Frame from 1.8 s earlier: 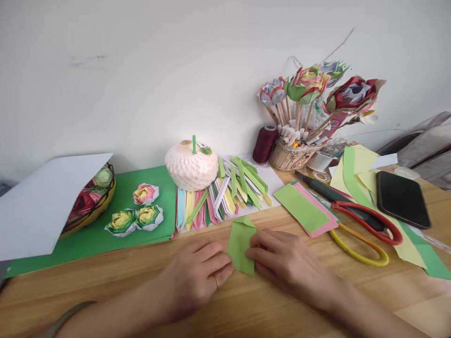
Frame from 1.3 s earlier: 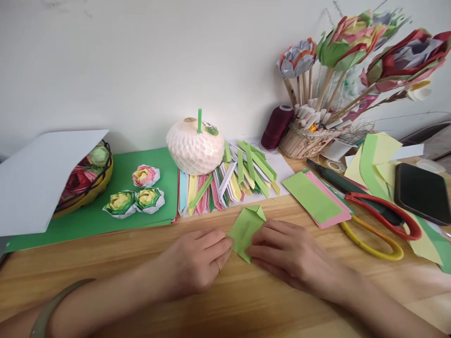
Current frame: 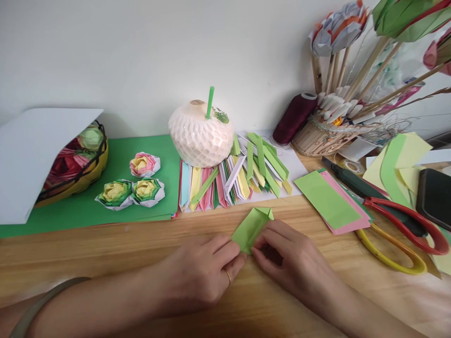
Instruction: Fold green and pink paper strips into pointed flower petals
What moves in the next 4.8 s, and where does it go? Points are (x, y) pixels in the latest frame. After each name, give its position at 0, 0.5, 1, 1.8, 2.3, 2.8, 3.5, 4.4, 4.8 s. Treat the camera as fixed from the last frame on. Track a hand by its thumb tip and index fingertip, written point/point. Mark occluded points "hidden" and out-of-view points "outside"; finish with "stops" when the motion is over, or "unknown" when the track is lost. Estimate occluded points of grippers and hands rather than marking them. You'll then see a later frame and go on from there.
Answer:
green paper petal with pointed ends: (252, 230) (254, 232) (262, 272) (262, 278) (262, 282) (262, 282) (261, 285) (261, 275) (246, 233)
left hand: (239, 264)/(234, 266) (238, 257)/(232, 257) (238, 262)/(238, 258) (236, 270)/(243, 255) (238, 261)/(245, 251) (236, 265)/(244, 251) (236, 265)/(248, 251) (233, 267)/(241, 249) (228, 251)/(229, 247)
right hand: (259, 243)/(260, 255) (266, 260)/(251, 259) (264, 245)/(254, 244) (260, 241)/(254, 243) (262, 254)/(252, 251) (270, 256)/(256, 253) (264, 257)/(254, 255) (299, 255)/(279, 254) (280, 250)/(266, 241)

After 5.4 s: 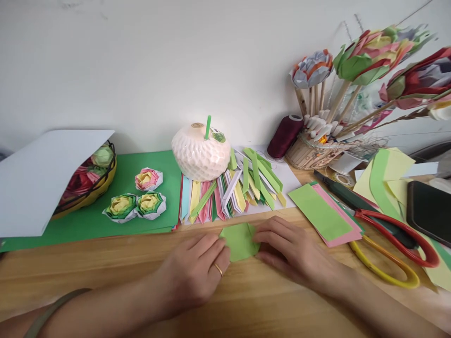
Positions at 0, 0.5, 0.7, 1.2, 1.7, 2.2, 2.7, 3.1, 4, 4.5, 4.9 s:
green paper petal with pointed ends: (239, 241) (239, 238) (239, 237) (239, 238) (239, 237) (239, 238) (240, 237) (240, 239) (236, 258) (244, 250) (244, 247)
left hand: (228, 258)/(229, 252) (224, 243)/(223, 252) (225, 243)/(224, 254) (224, 242)/(224, 255) (224, 242)/(225, 253) (222, 243)/(222, 253) (239, 246)/(235, 252) (226, 260)/(233, 252) (229, 256)/(236, 237) (230, 253)/(231, 257) (228, 249)/(228, 253)
right hand: (259, 249)/(254, 247) (259, 243)/(257, 250) (259, 241)/(258, 250) (258, 237)/(259, 247) (257, 236)/(259, 247) (260, 237)/(258, 245) (267, 256)/(246, 248) (273, 259)/(254, 248) (261, 286)/(237, 274) (271, 259)/(251, 242) (268, 250)/(260, 252)

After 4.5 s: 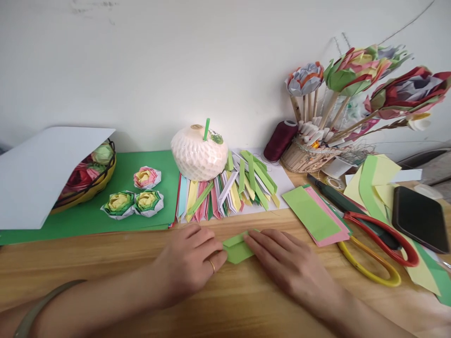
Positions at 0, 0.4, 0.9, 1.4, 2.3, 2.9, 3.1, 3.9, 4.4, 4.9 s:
green paper petal with pointed ends: (237, 248) (238, 245) (238, 244) (239, 241) (238, 240) (242, 239) (242, 241) (237, 242) stops
left hand: (224, 250)/(226, 254) (222, 246)/(223, 251) (227, 247)/(224, 253) (225, 241)/(221, 249) (222, 237)/(218, 245) (228, 252)/(238, 246) (232, 264)/(238, 250) (226, 245)/(227, 255) (220, 240)/(220, 246) (224, 244)/(222, 242)
right hand: (263, 256)/(245, 240) (261, 248)/(253, 251) (259, 244)/(256, 252) (257, 241)/(256, 251) (257, 237)/(257, 248) (259, 247)/(247, 246) (262, 252)/(247, 244) (252, 241)/(251, 247) (247, 232)/(247, 238) (250, 238)/(253, 242)

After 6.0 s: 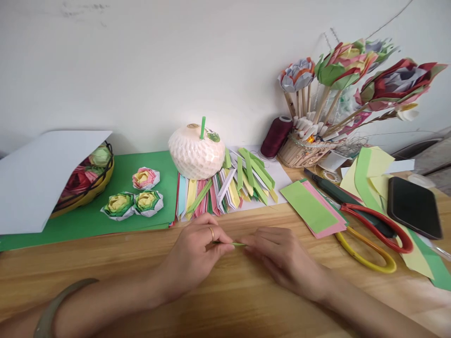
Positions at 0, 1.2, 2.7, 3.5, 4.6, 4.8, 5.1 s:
green paper petal with pointed ends: (238, 244) (239, 241) (265, 180) stops
green rectangular paper strip: (307, 207) (307, 207) (307, 207) (305, 198) (236, 247) (242, 241) (244, 240)
left hand: (230, 240)/(232, 248) (228, 238)/(223, 251) (220, 228)/(218, 236) (223, 235)/(220, 243) (223, 253)/(226, 265) (219, 245)/(221, 258) (217, 238)/(219, 248)
right hand: (251, 248)/(236, 249) (246, 240)/(251, 259) (310, 184)/(300, 181) (309, 209)/(316, 212) (261, 256)/(248, 256) (264, 246)/(258, 249) (262, 243)/(262, 240)

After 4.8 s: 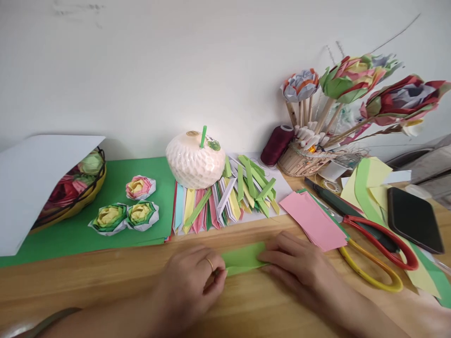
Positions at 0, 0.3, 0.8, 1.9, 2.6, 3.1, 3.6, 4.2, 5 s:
left hand: (219, 264)/(221, 278) (216, 255)/(218, 267) (215, 254)/(216, 265) unknown
right hand: (267, 264)/(260, 267) (263, 259)/(263, 256) (267, 249)/(265, 243) (265, 246)/(270, 252) (265, 249)/(267, 250) (264, 250)/(265, 247) (252, 312)/(242, 266) (267, 297)/(258, 256) (271, 286)/(255, 262)

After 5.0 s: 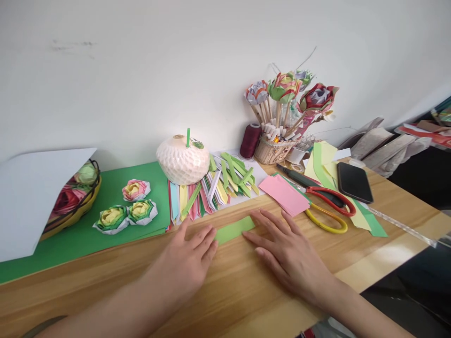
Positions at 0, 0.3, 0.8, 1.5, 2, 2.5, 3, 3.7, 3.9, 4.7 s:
green rectangular paper strip: (234, 230) (233, 231) (239, 259) (237, 255) (229, 252) (229, 238) (235, 236) (237, 229) (236, 223) (231, 221)
bunch of light blue folded paper strips: (175, 202) (175, 202) (171, 201) (166, 205) stops
left hand: (211, 255)/(217, 244) (204, 259)/(215, 248) (166, 253)/(215, 267) (214, 258)/(226, 233) (223, 255)/(231, 262) (219, 247)/(228, 238) (223, 269)/(228, 267) (220, 251)/(221, 252) (222, 251)/(225, 250) (223, 252)/(226, 253)
right hand: (258, 246)/(246, 233) (267, 240)/(254, 226) (263, 243)/(255, 220) (242, 264)/(243, 245) (237, 305)/(227, 283) (241, 251)/(241, 256) (239, 249)/(240, 253) (240, 243)/(240, 250) (242, 236)/(238, 245) (242, 233)/(245, 238)

